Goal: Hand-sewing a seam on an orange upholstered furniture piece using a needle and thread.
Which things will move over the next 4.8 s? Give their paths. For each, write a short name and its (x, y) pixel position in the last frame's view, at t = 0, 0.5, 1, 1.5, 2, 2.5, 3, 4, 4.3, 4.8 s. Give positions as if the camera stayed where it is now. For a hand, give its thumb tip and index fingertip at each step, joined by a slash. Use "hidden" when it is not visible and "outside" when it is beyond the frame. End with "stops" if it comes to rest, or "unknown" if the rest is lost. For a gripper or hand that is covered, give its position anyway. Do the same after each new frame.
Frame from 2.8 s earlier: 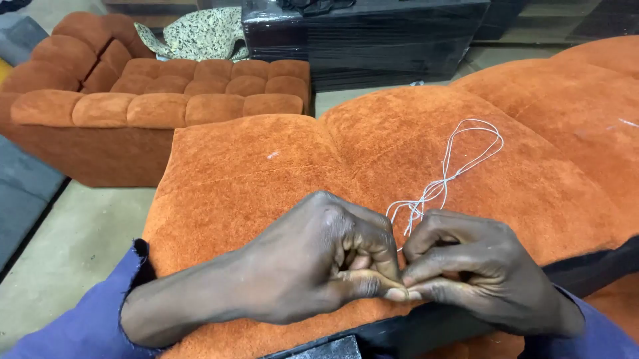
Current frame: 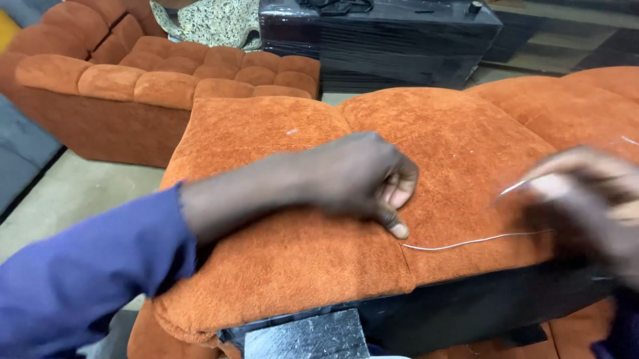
white thread: hidden (583, 226) (584, 227) (462, 248) (470, 243) (449, 259) (464, 250) (458, 257) (462, 256) (450, 261)
left hand: (402, 241)/(386, 206) (402, 224)/(391, 192) (399, 205)/(394, 180) (399, 197)/(395, 174) (391, 187)/(389, 165) (390, 189)/(387, 167) stops

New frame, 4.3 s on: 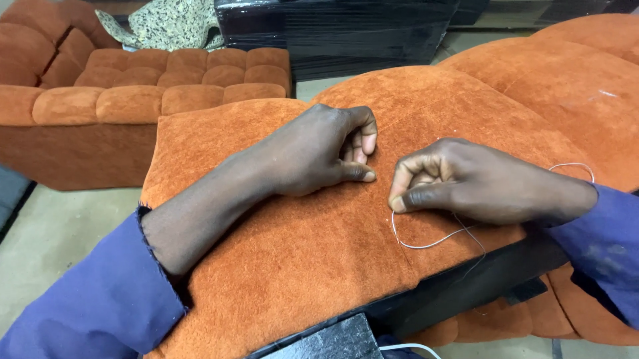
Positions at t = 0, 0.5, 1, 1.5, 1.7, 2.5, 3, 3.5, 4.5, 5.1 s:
curved sewing needle: (393, 219) (392, 220) (393, 223) (389, 219) (394, 228) (395, 217) (395, 216) (392, 223) (390, 223) (399, 237)
white thread: (454, 233) (444, 239) (463, 223) (460, 226) (463, 225) (445, 237) (445, 238) (459, 221) (463, 227) (462, 227)
right hand: (392, 204)/(401, 218) (391, 206)/(403, 217) (394, 215)/(404, 221) (388, 209)/(400, 216) (389, 220)/(404, 226) (398, 201)/(408, 206) (398, 201)/(411, 211) (392, 212)/(406, 217) (389, 211)/(402, 216) (397, 232)/(411, 226)

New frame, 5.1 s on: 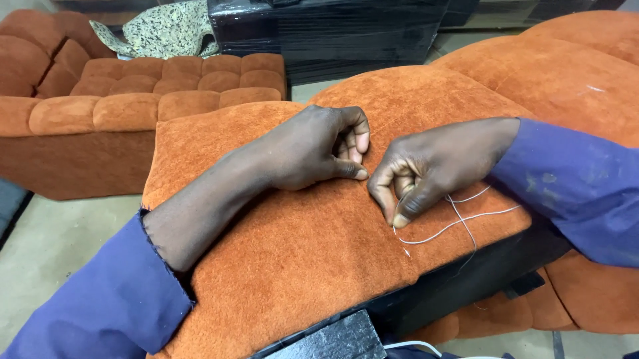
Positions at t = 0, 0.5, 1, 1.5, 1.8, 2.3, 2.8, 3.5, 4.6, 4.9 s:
curved sewing needle: (396, 233) (392, 222) (392, 215) (391, 221) (404, 254) (392, 226) (403, 254) (397, 238) (416, 254) hidden
white thread: (457, 221) (438, 235) (435, 236) (444, 229) (450, 225) (447, 228) (434, 239) (551, 182) (591, 197) (583, 195)
left hand: (367, 178)/(359, 154) (366, 182)/(358, 155) (366, 183)/(358, 156) (366, 183)/(359, 156) (366, 183)/(359, 155) (364, 182)/(357, 155) (367, 181)/(360, 155) (350, 144)/(339, 127) (433, 300)/(409, 248) (426, 268)/(408, 264)
right hand: (394, 228)/(408, 222) (393, 220)/(394, 215) (401, 218)/(403, 207) (398, 212)/(406, 208) (389, 229)/(396, 228) (407, 198)/(403, 200) (380, 222)/(379, 226) (386, 215)/(375, 210) (397, 194)/(383, 190) (420, 164)/(415, 166)

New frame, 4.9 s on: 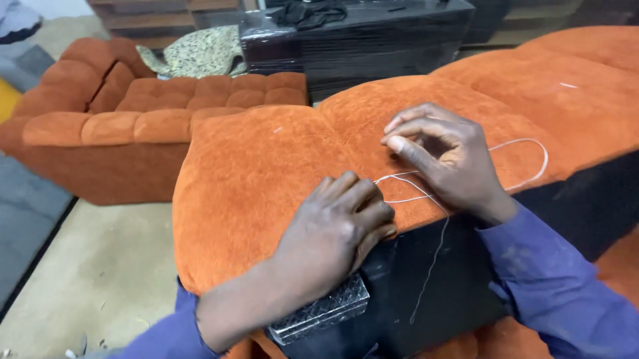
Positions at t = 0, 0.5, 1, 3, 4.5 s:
white thread: (514, 160) (503, 162) (452, 172) (507, 214) (406, 263)
left hand: (395, 226)/(382, 224) (374, 222)/(375, 228) (375, 261)/(376, 264) (378, 275)/(365, 295) (381, 237)/(367, 240)
right hand: (391, 141)/(389, 145) (377, 202)/(366, 198) (389, 270)/(382, 261) (632, 123)/(630, 111) (402, 184)/(396, 184)

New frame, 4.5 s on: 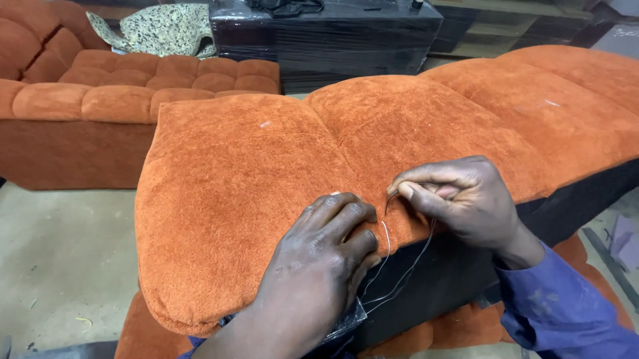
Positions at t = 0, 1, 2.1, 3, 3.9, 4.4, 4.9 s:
white thread: (404, 274) (412, 260) (409, 264) (415, 251) (417, 247) (421, 241) (422, 239)
left hand: (387, 250)/(370, 251) (384, 245)/(372, 246) (364, 265)/(395, 237) (367, 269)/(399, 248) (370, 264)/(399, 248) (374, 270)/(398, 250) (376, 271)/(398, 250)
right hand: (403, 190)/(395, 190) (376, 185)/(377, 196) (383, 195)/(385, 209) (380, 183)/(379, 190) (379, 190)/(380, 203) (383, 178)/(383, 193) (382, 186)/(382, 198)

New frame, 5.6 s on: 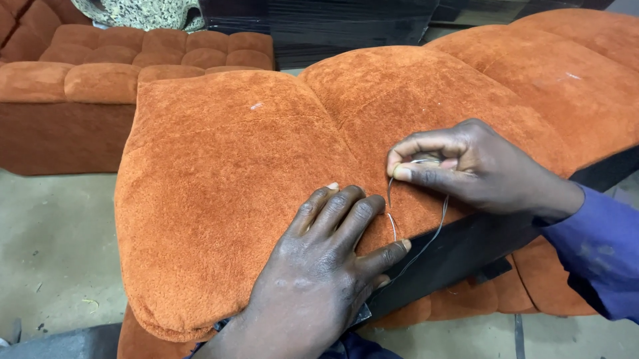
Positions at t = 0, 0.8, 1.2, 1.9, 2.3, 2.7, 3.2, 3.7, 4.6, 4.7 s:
left hand: (385, 271)/(409, 248) (385, 271)/(409, 250) (383, 274)/(409, 251) (388, 271)/(410, 247) (381, 274)/(396, 258) (381, 268)/(400, 258) (384, 276)/(398, 256) (384, 275)/(395, 257) (383, 274)/(395, 252) (383, 274)/(394, 250)
right hand: (399, 176)/(389, 176) (386, 185)/(385, 199) (392, 184)/(391, 200) (384, 182)/(400, 206) (389, 173)/(383, 191) (383, 183)/(388, 205) (386, 178)/(388, 197) (387, 179)/(383, 197) (391, 189)/(384, 191) (395, 191)/(386, 188)

